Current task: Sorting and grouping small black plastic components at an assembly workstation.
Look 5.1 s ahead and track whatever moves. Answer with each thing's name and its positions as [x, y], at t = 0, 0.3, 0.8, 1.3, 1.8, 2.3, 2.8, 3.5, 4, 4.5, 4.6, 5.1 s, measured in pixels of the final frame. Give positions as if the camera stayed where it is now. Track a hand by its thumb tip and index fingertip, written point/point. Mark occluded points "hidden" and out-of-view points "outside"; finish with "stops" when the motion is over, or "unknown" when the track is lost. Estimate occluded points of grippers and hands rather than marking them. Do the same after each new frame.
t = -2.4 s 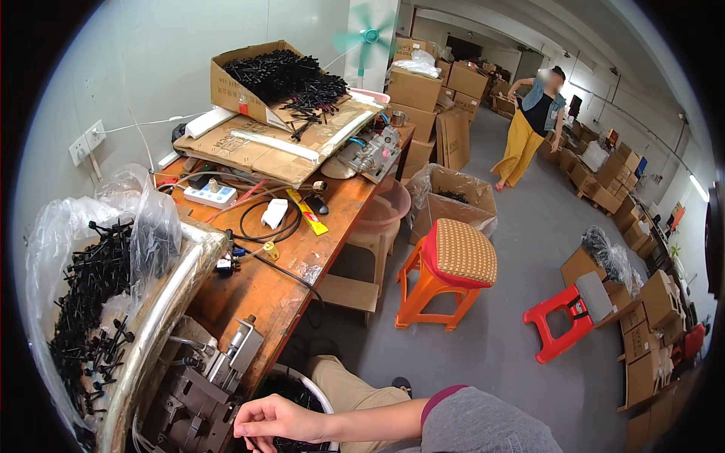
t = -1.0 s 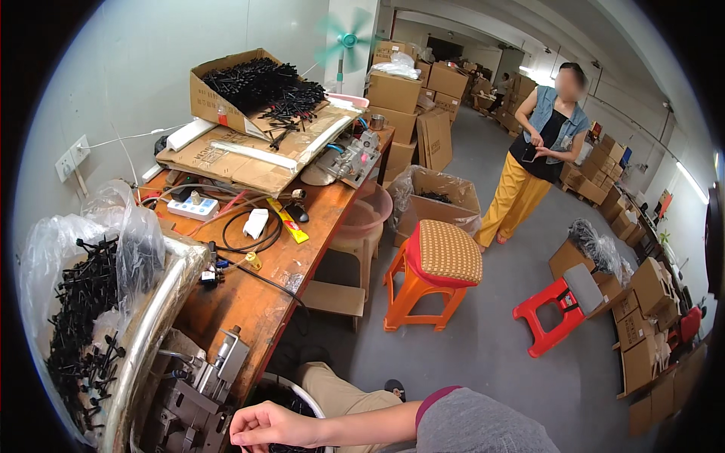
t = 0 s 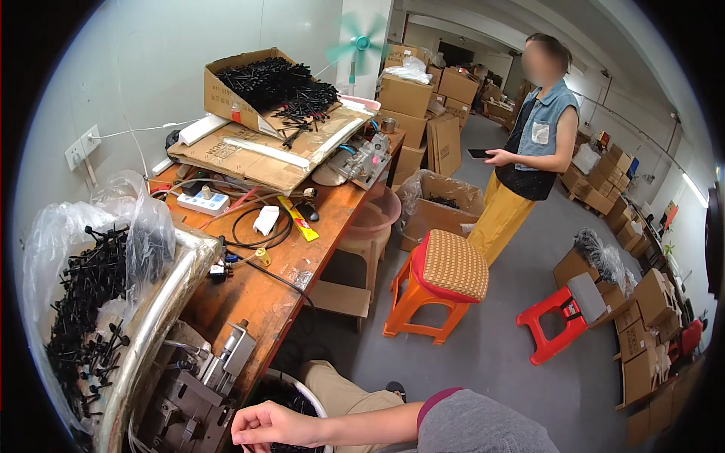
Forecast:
black plastic stem with knob head: hidden outside outside outside outside outside outside [220, 441] [190, 421] [189, 422] [189, 419] [211, 436]
left hand: outside outside outside outside outside outside outside outside [229, 445]/[216, 439] [230, 445]/[218, 440] [230, 446]/[218, 441] outside
right hand: [236, 436]/[237, 441] [237, 435]/[235, 442] [236, 440]/[234, 446] [237, 442]/[236, 447] [237, 443]/[236, 451] [241, 436]/[242, 442] [237, 435]/[238, 438] [244, 439]/[241, 442] [254, 429]/[250, 430] [150, 378]/[146, 372] [123, 353]/[114, 340] [127, 339]/[111, 318]

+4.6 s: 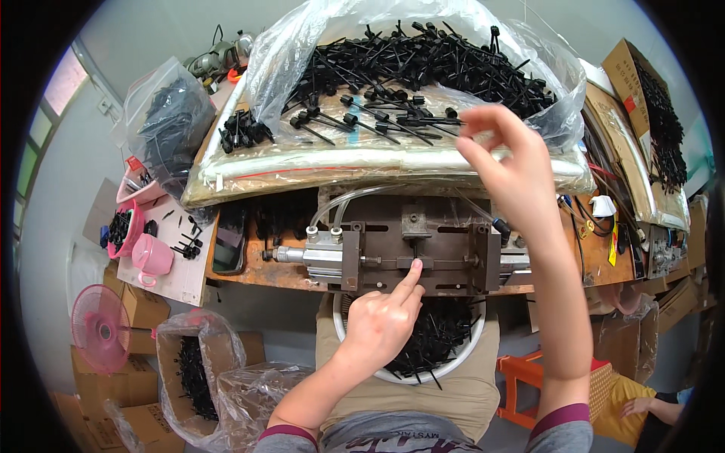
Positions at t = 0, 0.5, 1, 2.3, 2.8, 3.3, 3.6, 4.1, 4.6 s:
black plastic stem with knob head: [416, 250] [416, 285] hidden hidden hidden hidden hidden hidden hidden
small bunch of black plastic stems: hidden [442, 122] [476, 106] hidden hidden hidden hidden hidden hidden
left hand: [414, 307]/[415, 294] [416, 342]/[414, 328] [407, 381]/[409, 366] [417, 378]/[435, 360] [429, 379]/[459, 360] [435, 385]/[457, 362] [434, 388]/[453, 365] [434, 388]/[447, 372] [436, 388]/[446, 377]
right hand: [466, 147]/[467, 127] [444, 135]/[443, 104] [469, 104]/[467, 91] [441, 111]/[452, 101] [465, 137]/[474, 109] [457, 138]/[477, 111] [461, 135]/[484, 108] [476, 124]/[497, 106] [482, 123]/[499, 106]

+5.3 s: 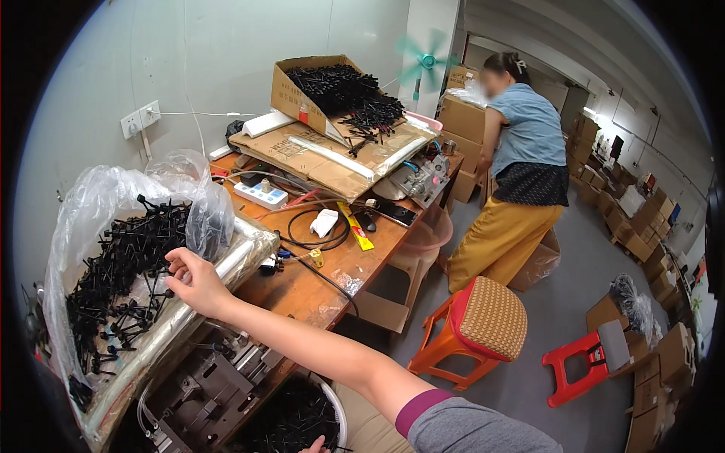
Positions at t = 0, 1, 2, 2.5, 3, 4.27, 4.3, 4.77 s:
left hand: [324, 451]/[322, 439] [324, 451]/[321, 438] outside/[321, 442] outside/[316, 444] outside/[315, 445] outside stops
right hand: [171, 282]/[171, 261] [369, 338]/[378, 301] [334, 378]/[329, 365] [341, 359]/[331, 337] [315, 401]/[306, 392] [294, 446]/[292, 444] stops

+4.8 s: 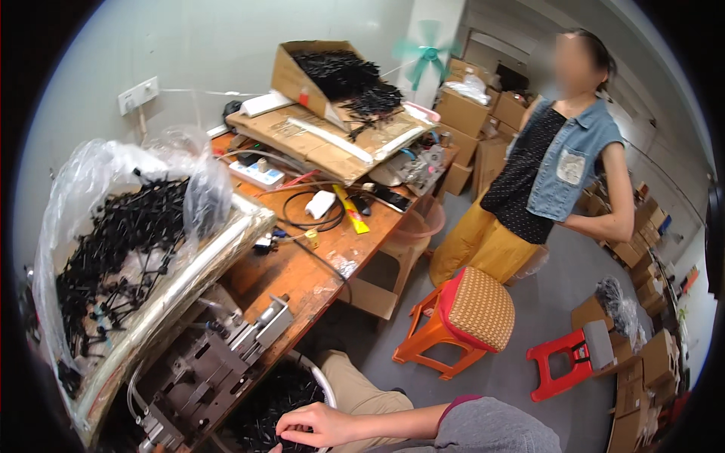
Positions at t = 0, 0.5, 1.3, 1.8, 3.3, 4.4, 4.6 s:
right hand: [286, 435]/[284, 431] [227, 371]/[219, 365] [158, 271]/[154, 269] [150, 286]/[142, 275] [469, 211]/[484, 186] [500, 163]/[524, 139] [505, 159]/[527, 134]

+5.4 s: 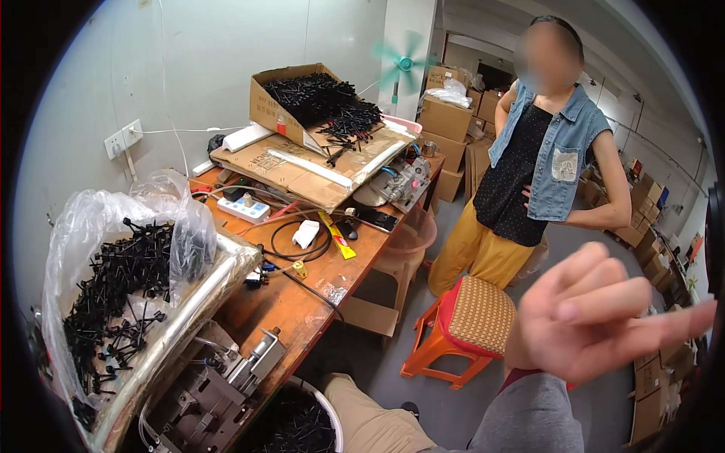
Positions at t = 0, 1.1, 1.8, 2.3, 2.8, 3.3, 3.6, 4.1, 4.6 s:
small bunch of black plastic stems: hidden hidden hidden hidden hidden hidden [143, 314] [145, 297] [225, 412]
left hand: outside outside outside outside outside outside outside outside outside/[230, 449]
right hand: [616, 318]/[669, 244] [347, 371]/[326, 346] [288, 408]/[264, 375] [353, 324]/[359, 286] [253, 398]/[247, 389] [153, 320]/[140, 317] [150, 312]/[144, 311] [134, 298]/[132, 286] [219, 405]/[209, 398]

